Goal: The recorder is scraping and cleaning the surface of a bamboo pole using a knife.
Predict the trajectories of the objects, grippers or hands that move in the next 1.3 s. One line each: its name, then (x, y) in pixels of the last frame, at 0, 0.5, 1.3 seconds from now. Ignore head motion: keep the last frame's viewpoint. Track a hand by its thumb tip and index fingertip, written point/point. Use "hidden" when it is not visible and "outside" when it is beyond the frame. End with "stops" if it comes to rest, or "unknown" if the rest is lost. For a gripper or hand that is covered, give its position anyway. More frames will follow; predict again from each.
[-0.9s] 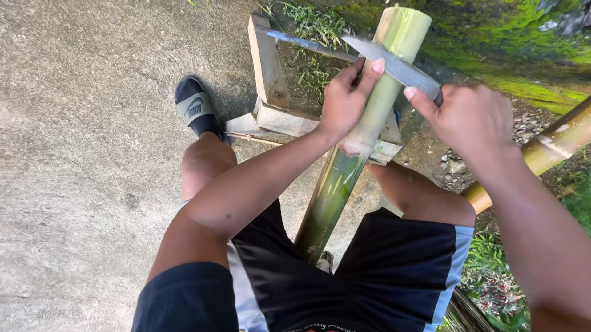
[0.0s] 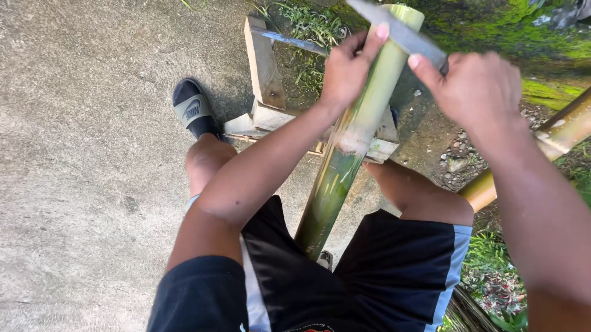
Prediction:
left hand: (382, 31)/(376, 35) (384, 33)/(370, 32) (400, 40)/(376, 59)
right hand: (415, 67)/(457, 89) (414, 69)/(454, 90) (418, 81)/(446, 106)

